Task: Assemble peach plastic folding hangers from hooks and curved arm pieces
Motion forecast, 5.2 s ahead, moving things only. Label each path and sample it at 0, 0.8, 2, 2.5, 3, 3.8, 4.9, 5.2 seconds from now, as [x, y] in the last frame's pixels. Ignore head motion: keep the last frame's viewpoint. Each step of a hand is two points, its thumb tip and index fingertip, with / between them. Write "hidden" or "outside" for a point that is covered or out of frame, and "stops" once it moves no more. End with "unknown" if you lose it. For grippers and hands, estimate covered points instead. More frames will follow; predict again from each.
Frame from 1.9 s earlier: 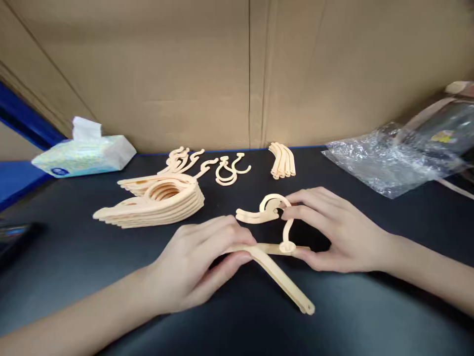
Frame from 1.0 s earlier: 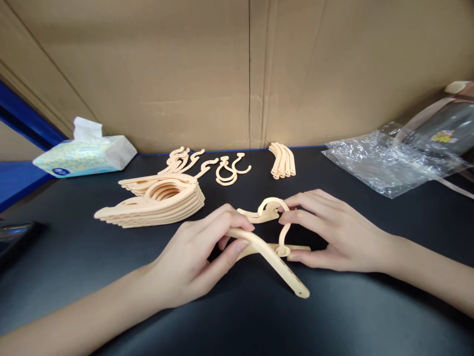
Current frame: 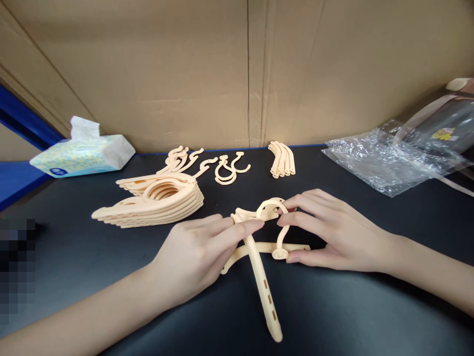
peach plastic hanger hook: [282, 216] [285, 222] [289, 209] [296, 192] [300, 195] [305, 195] [295, 205] [295, 205]
peach curved hanger arm: [258, 269] [231, 256] [240, 241] [244, 244] [246, 254] [243, 249] stops
left hand: [240, 239]/[262, 222] [244, 249]/[267, 223] [241, 248]/[272, 231] [245, 251]/[275, 230] [243, 259]/[278, 245] [245, 257]/[276, 238] [250, 263]/[285, 254] [253, 264]/[285, 255]
right hand: [290, 256]/[282, 227] [289, 262]/[286, 231] [289, 259]/[292, 228] [291, 238]/[293, 221] [292, 244]/[291, 234] [292, 236]/[289, 229] [297, 252]/[289, 244] [294, 256]/[289, 247]

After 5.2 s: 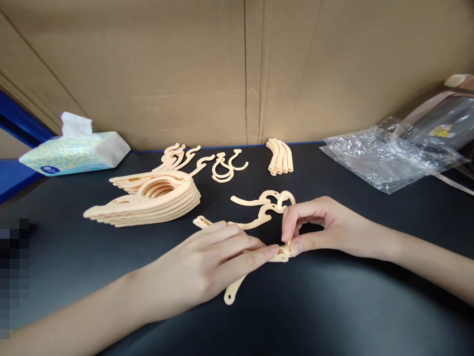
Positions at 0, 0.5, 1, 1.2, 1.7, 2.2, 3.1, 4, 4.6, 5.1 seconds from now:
peach plastic hanger hook: [292, 203] [292, 199] [301, 194] [302, 195] [303, 199] [304, 197] [289, 199] [267, 194] [275, 198] [281, 201]
peach curved hanger arm: [241, 249] [239, 246] [237, 246] [237, 246] [237, 245] [233, 243] [227, 248] [211, 249] stops
peach curved hanger arm: [256, 261] [256, 261] [256, 261] [256, 261] [256, 261] [256, 261] [266, 264] [274, 266] [277, 254] [274, 270]
left hand: [248, 263]/[281, 253] [246, 261]/[277, 245] [238, 250]/[274, 231] [238, 250]/[277, 232] [238, 251]/[276, 231] [249, 247]/[269, 228] [243, 248]/[265, 228] [231, 248]/[253, 225] unknown
right hand: [291, 254]/[286, 246] [286, 245]/[285, 240] [285, 223]/[280, 230] [284, 227]/[281, 230] [283, 231]/[279, 233] [284, 234]/[274, 230] [292, 258]/[274, 258] [296, 244]/[285, 252] [291, 239]/[279, 253] [292, 244]/[277, 249]

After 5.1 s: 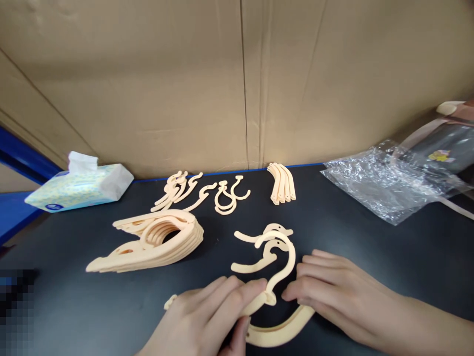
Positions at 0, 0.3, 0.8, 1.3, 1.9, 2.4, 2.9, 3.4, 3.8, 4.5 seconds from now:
peach plastic hanger hook: [289, 251] [272, 232] [277, 237] [283, 255] [270, 283] [255, 272] [264, 280] [266, 292] [265, 298] [263, 295]
peach curved hanger arm: [224, 314] [215, 307] [218, 307] [214, 332] outside outside outside outside outside outside
peach curved hanger arm: [285, 332] [289, 344] [292, 311] [301, 299] [312, 306] [296, 300] [301, 306] [303, 302] [305, 305] [309, 311]
left hand: [231, 310]/[266, 285] [234, 304]/[258, 272] [237, 308]/[250, 283] [256, 323]/[254, 303] [291, 351]/[263, 308] [267, 313]/[278, 309] [274, 333]/[284, 308] [275, 343]/[282, 329] [278, 351]/[281, 350] outside
right hand: [302, 298]/[287, 302] outside/[290, 325] [303, 329]/[294, 311] [305, 330]/[287, 297] [311, 336]/[294, 308] [290, 325]/[279, 300] [293, 332]/[276, 303] [294, 328]/[282, 300] [293, 330]/[286, 302] [291, 345]/[287, 311]

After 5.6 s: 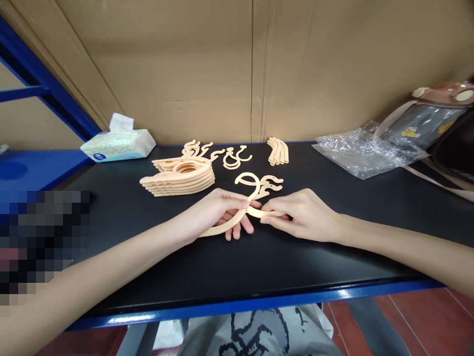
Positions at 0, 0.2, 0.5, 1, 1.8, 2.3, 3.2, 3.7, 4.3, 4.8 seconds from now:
peach plastic hanger hook: [256, 183] [256, 185] [263, 186] [256, 187] [269, 188] [269, 186] [284, 180] [290, 182] hidden hidden
peach curved hanger arm: [218, 229] [219, 230] [212, 228] [218, 222] [274, 206] [273, 203] [285, 192] [291, 193] [291, 198] [289, 204]
peach curved hanger arm: [276, 215] [276, 215] [275, 209] [264, 190] [264, 179] [265, 173] [281, 170] [286, 175] [283, 177] [282, 177]
small peach hanger clip piece: [264, 191] [264, 191] [264, 191] [264, 191] [264, 191] [264, 191] [258, 196] [249, 197] [250, 200] [251, 204]
small peach hanger clip piece: [264, 181] [264, 181] [264, 181] [264, 181] [264, 181] [264, 181] [245, 180] [231, 185] [233, 189] hidden
left hand: [257, 203]/[262, 209] [254, 204]/[260, 215] [255, 220]/[249, 224] [261, 226]/[255, 216] [258, 216]/[262, 208] [256, 209]/[258, 201] [241, 203]/[252, 192] [236, 205]/[231, 209] [251, 212]/[254, 199] [247, 212]/[252, 204]
right hand: [266, 219]/[268, 221] [267, 218]/[270, 221] [269, 219]/[269, 203] [271, 217]/[258, 204] [287, 183]/[275, 190] [283, 184]/[275, 183] [299, 177]/[295, 178] [309, 183]/[297, 183] [280, 197]/[284, 191] [278, 203]/[280, 203]

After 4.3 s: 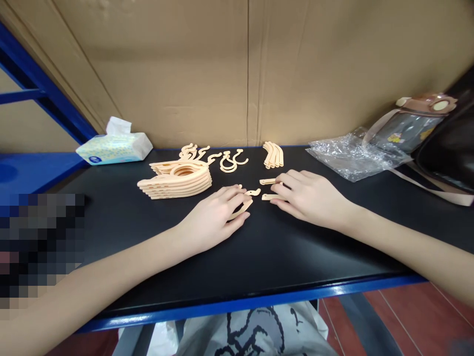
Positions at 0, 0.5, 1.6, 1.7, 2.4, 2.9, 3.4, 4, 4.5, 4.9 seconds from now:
peach curved hanger arm: [285, 200] [284, 205] [281, 203] [281, 203] [286, 202] [288, 204] [287, 210] [282, 211] stops
peach curved hanger arm: [278, 180] [277, 180] [278, 186] [278, 186] [285, 166] [290, 169] [288, 170] [282, 172] stops
left hand: [247, 213]/[251, 201] [243, 213]/[248, 206] [231, 208]/[245, 204] [232, 207]/[245, 204] [241, 194]/[243, 205] [253, 204]/[238, 215] [248, 209]/[237, 219] [253, 211]/[237, 217] [251, 206]/[240, 219] [260, 218]/[233, 223]
right hand: [276, 199]/[279, 193] [273, 204]/[275, 204] [274, 203]/[270, 204] [274, 204]/[270, 204] [275, 201]/[268, 199] [272, 206]/[267, 201] [271, 212]/[268, 208] [272, 215]/[260, 209] [272, 209]/[258, 205] [269, 214]/[268, 210]

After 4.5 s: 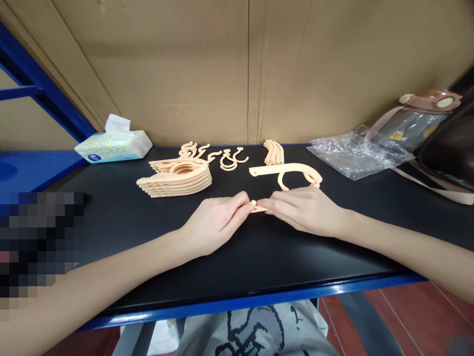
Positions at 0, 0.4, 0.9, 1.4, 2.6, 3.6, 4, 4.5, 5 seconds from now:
peach plastic hanger hook: [284, 179] [281, 180] [281, 180] [281, 180] [274, 181] [275, 183] [275, 184] [292, 165] [285, 171]
peach curved hanger arm: [284, 209] [282, 210] [283, 210] [282, 210] [277, 206] [278, 208] [278, 208] [283, 221] [287, 225]
peach curved hanger arm: [287, 168] [284, 169] [284, 169] [285, 170] [279, 173] [280, 174] [279, 175] [311, 164] [292, 165]
small peach hanger clip piece: [246, 207] [243, 209] [243, 209] [243, 208] [242, 211] [243, 212] [243, 214] [246, 238] [247, 246]
left hand: [251, 205]/[240, 217] [260, 216]/[233, 222] [259, 220]/[233, 221] [258, 218]/[234, 220] [253, 212]/[232, 213] [260, 228]/[237, 211] [258, 222]/[241, 212] [263, 246]/[243, 233] [246, 244]/[240, 247]
right hand: [273, 208]/[258, 203] [270, 213]/[268, 208] [269, 213]/[269, 209] [269, 213]/[269, 209] [268, 212]/[274, 208] [270, 214]/[271, 207] [270, 215]/[274, 209] [271, 206]/[284, 203] [275, 195]/[285, 197]

